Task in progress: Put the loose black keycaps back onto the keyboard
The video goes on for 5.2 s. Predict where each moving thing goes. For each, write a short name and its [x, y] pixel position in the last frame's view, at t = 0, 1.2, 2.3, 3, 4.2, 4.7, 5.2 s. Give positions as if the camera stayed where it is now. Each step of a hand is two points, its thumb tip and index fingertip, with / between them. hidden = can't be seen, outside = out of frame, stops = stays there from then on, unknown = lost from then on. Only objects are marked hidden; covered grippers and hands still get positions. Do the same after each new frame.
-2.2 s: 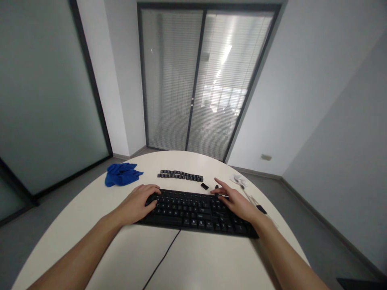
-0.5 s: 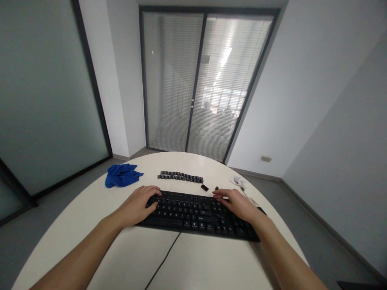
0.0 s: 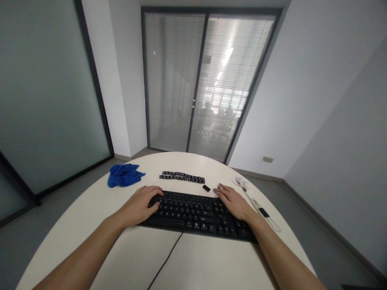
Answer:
small black keycap: [218, 188] [214, 196] [213, 198] [213, 199] hidden hidden hidden
wide black keycap: [206, 188] [206, 188] [206, 188] [206, 188] [206, 188] [206, 186] [206, 199]
right hand: [219, 193]/[214, 190] [216, 197]/[211, 196] [216, 199]/[210, 198] [214, 198]/[211, 200] [212, 190]/[211, 189] [210, 191]/[211, 190] [214, 202]/[211, 200]

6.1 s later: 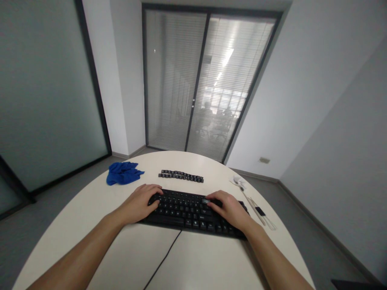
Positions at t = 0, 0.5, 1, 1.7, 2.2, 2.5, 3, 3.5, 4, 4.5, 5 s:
black wired keyboard: [193, 212] [193, 212] [193, 212] [198, 211] [204, 209] [205, 209] [211, 208] stops
small black keycap: [160, 176] [160, 176] [160, 176] [160, 176] [160, 176] [160, 176] [160, 176] [160, 175] [158, 177] [156, 187] [157, 189]
left hand: [157, 200]/[163, 195] [157, 200]/[163, 195] [157, 201]/[162, 195] [158, 190]/[163, 187] [161, 189]/[166, 185] [161, 185]/[164, 183] [158, 173]/[159, 172] [159, 178]/[162, 174] [160, 178]/[161, 177] [157, 187]/[157, 187] [157, 190]/[158, 189]
right hand: [209, 203]/[206, 200] [209, 203]/[204, 201] [203, 214]/[203, 207] [197, 202]/[209, 210] [208, 190]/[211, 197] [206, 187]/[209, 195] [189, 202]/[187, 195] stops

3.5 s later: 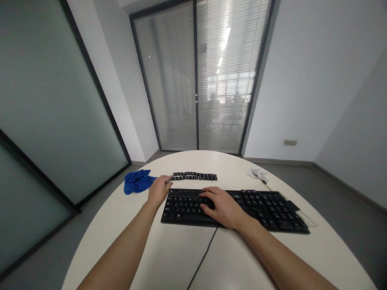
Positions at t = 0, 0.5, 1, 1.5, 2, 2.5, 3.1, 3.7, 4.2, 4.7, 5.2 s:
small black keycap: [172, 179] [169, 181] [168, 192] [169, 194] [169, 194] [170, 194] [170, 194] [169, 195] stops
left hand: [171, 183]/[173, 178] [171, 182]/[172, 181] [169, 192]/[170, 192] [170, 195]/[170, 193] [170, 194]/[171, 193] [170, 194]/[171, 194] [171, 195]/[172, 193] [172, 193]/[169, 196] [173, 195]/[171, 188] [173, 182]/[176, 176] [169, 181]/[171, 182]

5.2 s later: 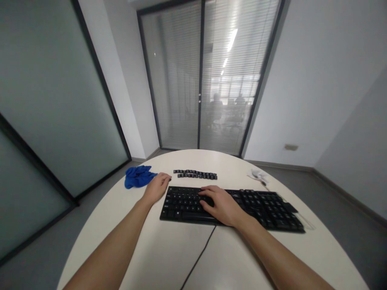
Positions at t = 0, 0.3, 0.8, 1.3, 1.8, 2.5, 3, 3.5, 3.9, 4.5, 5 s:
small black keycap: [171, 177] [169, 180] [174, 185] [173, 192] [173, 193] [174, 193] [173, 194] hidden hidden hidden hidden
small black keycap: [179, 176] [179, 176] [179, 176] [179, 176] [179, 176] [179, 176] [179, 176] [179, 176] [180, 175] [174, 181] [177, 180]
left hand: [170, 177]/[172, 179] [169, 181]/[171, 180] [173, 187]/[175, 185] [171, 193]/[175, 192] [170, 192]/[176, 194] [172, 193]/[176, 193] [171, 194]/[174, 194] [178, 179]/[180, 179] [179, 183]/[181, 175] [175, 183]/[177, 184] [178, 183]/[178, 181]

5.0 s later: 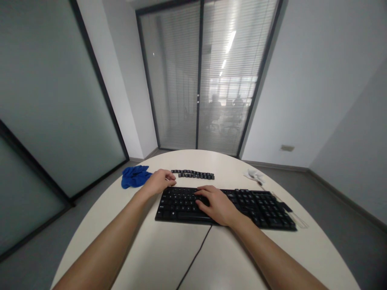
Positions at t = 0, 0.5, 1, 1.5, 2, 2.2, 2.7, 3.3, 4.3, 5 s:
small black keycap: [174, 180] [177, 190] [177, 191] [177, 192] [175, 192] [175, 193] [174, 194] [173, 195] hidden hidden
left hand: [175, 183]/[175, 181] [177, 191]/[176, 190] [177, 193]/[178, 191] [176, 194]/[177, 190] [176, 192]/[177, 191] [177, 193]/[176, 190] [176, 193]/[171, 186] [174, 195]/[173, 185] [173, 203]/[174, 186] [170, 204]/[174, 186]

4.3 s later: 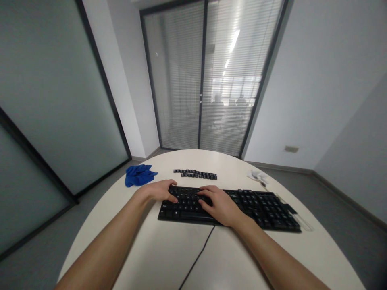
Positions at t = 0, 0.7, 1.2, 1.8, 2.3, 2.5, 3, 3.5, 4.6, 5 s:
small black keycap: [183, 175] [183, 175] [183, 175] [183, 175] [183, 175] [182, 175] [182, 175] [181, 177] [183, 188] [184, 189]
left hand: [176, 202]/[176, 185] [172, 203]/[177, 186] [174, 200]/[177, 185] [177, 190]/[176, 185] [182, 186]/[184, 172] [181, 185]/[183, 172] [180, 183]/[183, 172] [182, 182]/[183, 171] [182, 189]/[184, 190] [183, 189]/[184, 190]

